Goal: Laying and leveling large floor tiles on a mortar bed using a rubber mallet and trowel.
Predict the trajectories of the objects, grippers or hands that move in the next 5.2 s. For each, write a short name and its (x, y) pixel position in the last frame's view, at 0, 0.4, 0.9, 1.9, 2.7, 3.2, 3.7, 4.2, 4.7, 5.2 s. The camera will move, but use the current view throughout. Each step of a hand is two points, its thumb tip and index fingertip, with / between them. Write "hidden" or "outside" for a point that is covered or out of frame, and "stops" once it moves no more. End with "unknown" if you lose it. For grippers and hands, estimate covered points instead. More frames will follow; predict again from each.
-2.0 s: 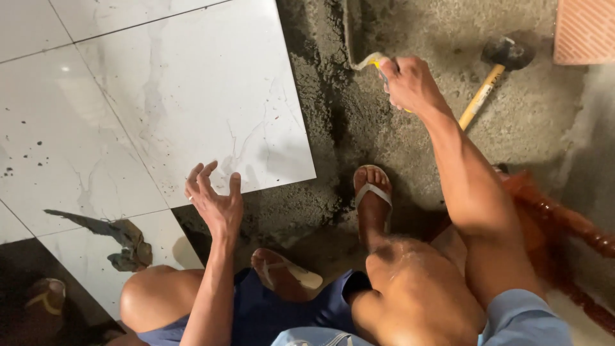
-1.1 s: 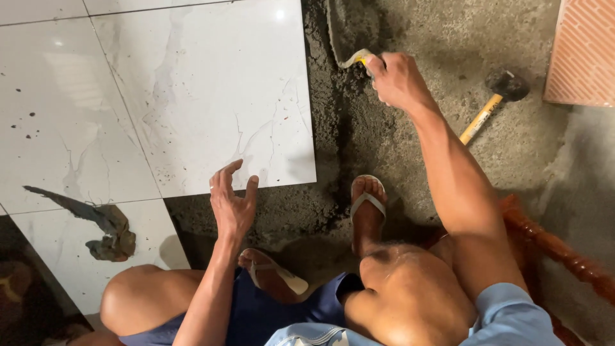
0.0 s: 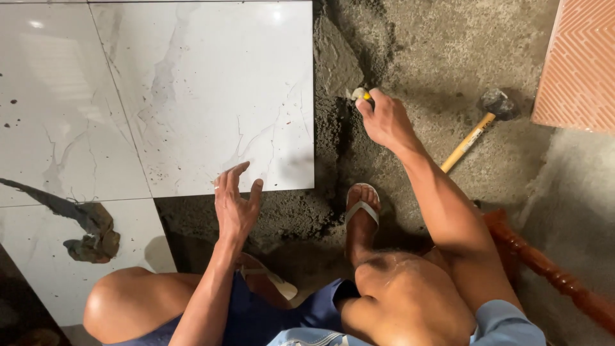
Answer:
trowel with yellow and black handle: (352, 85) (363, 78) (390, 91) (380, 97) (353, 68) (370, 57) (406, 100) (398, 104) stops
white marble-look floor tile with ribbed brown back: (214, 97) (214, 97) (214, 97) (214, 97) (214, 97) (214, 97) (214, 97) (214, 97) (214, 97) (217, 112)
left hand: (259, 181)/(248, 165) (256, 184)/(245, 166) (353, 94)/(321, 50) (330, 109)/(291, 69) (271, 197)/(239, 161) (255, 199)/(221, 164) (184, 213)/(184, 211) (201, 195)/(196, 200) (190, 194)/(187, 196) (176, 203)/(173, 202)
right hand: (362, 105)/(368, 112) (370, 97)/(374, 107) (394, 113)/(397, 130) (391, 121)/(399, 116) (357, 89)/(364, 94) (378, 71)/(378, 81) (402, 112)/(395, 121) (316, 154)/(328, 143) (305, 149)/(314, 143) (308, 141)/(325, 134)

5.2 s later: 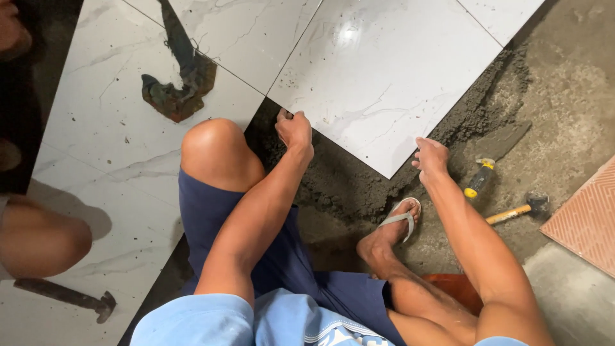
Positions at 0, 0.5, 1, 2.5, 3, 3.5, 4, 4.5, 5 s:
white marble-look floor tile with ribbed brown back: (381, 69) (374, 73) (379, 65) (388, 67) (431, 88) hidden hidden hidden hidden
left hand: (302, 113)/(285, 112) (305, 106)/(290, 110) (314, 105)/(293, 115) (302, 98)/(281, 113) (329, 141)/(321, 146) unknown
right hand: (417, 140)/(424, 144) (415, 136)/(419, 143) (413, 133)/(415, 138) (451, 122)/(422, 133) (508, 150)/(479, 165) outside unknown

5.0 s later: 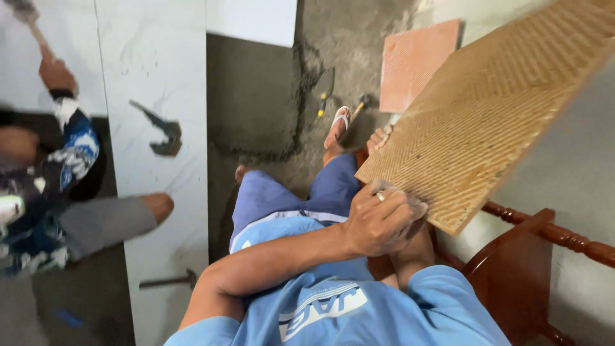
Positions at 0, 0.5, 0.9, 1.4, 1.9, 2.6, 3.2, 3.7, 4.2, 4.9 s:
white marble-look floor tile with ribbed brown back: (471, 111) outside outside outside outside outside outside outside outside outside
left hand: (427, 209)/(412, 221) (513, 17)/(515, 15) outside outside outside outside outside outside outside outside
right hand: (371, 150)/(358, 161) (457, 10)/(429, 40) outside outside outside outside outside outside outside outside

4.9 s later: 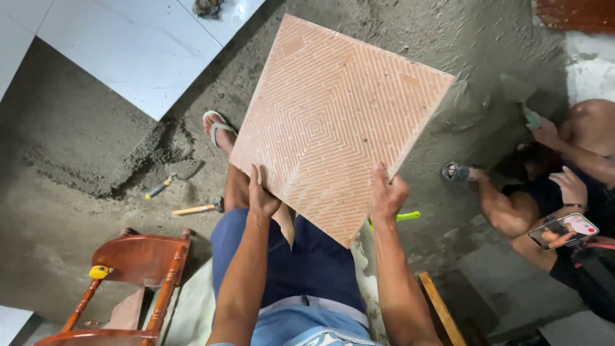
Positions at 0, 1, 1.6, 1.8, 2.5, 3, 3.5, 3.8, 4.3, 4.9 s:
white marble-look floor tile with ribbed brown back: (329, 125) (361, 126) (329, 150) (296, 135) (255, 90) (244, 113) (260, 121) (288, 128) (289, 122) (300, 86)
left hand: (250, 157)/(278, 160) (281, 145)/(271, 144) (290, 195)/(304, 181) (270, 168)/(277, 153) (232, 140)/(224, 163) (211, 142)/(212, 156) (225, 160)/(226, 171) (251, 165)/(251, 166) (258, 136)/(259, 142) (279, 42)/(283, 53)
right hand: (379, 167)/(375, 182) (425, 182)/(407, 174) (385, 186)/(364, 176) (313, 176)/(320, 162) (245, 193)/(265, 167) (280, 201)/(290, 176) (321, 179)/(303, 165) (340, 172)/(322, 165) (333, 147)/(327, 145) (324, 140)/(329, 143)

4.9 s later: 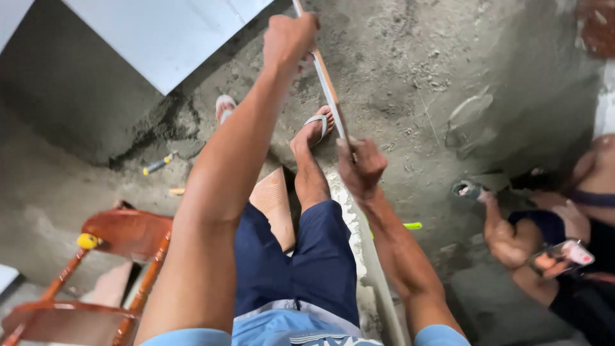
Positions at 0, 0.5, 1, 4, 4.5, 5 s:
white marble-look floor tile with ribbed brown back: (324, 77) (351, 72) (354, 56) (344, 56) (290, 61) (309, 78)
left hand: (309, 25)/(311, 38) (290, 135)/(289, 118) (313, 138)/(317, 115) (142, 154)/(134, 147) (230, 106)/(251, 115) (273, 126)/(275, 129)
right hand: (342, 140)/(347, 144) (357, 94)/(362, 115) (359, 83)/(363, 92) (365, 12)/(393, 16) (324, 40)/(344, 39) (333, 1)/(358, 9)

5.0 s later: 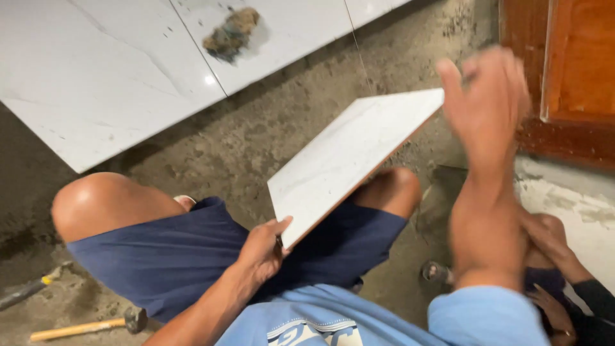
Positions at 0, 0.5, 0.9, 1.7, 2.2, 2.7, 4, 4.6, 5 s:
white marble-look floor tile with ribbed brown back: (344, 159) (360, 168) (356, 170) (236, 136) outside outside outside outside outside
left hand: (291, 218)/(291, 222) (300, 226)/(301, 226) (304, 225)/(304, 224) (156, 345)/(100, 303) outside outside outside outside outside
right hand: (441, 69)/(462, 82) (460, 112)/(476, 82) (420, 121)/(447, 131) (411, 47)/(415, 76) (33, 181)/(65, 169) (84, 184)/(99, 181) (52, 151)/(70, 142) (48, 151)/(67, 142) (30, 154)/(55, 142)

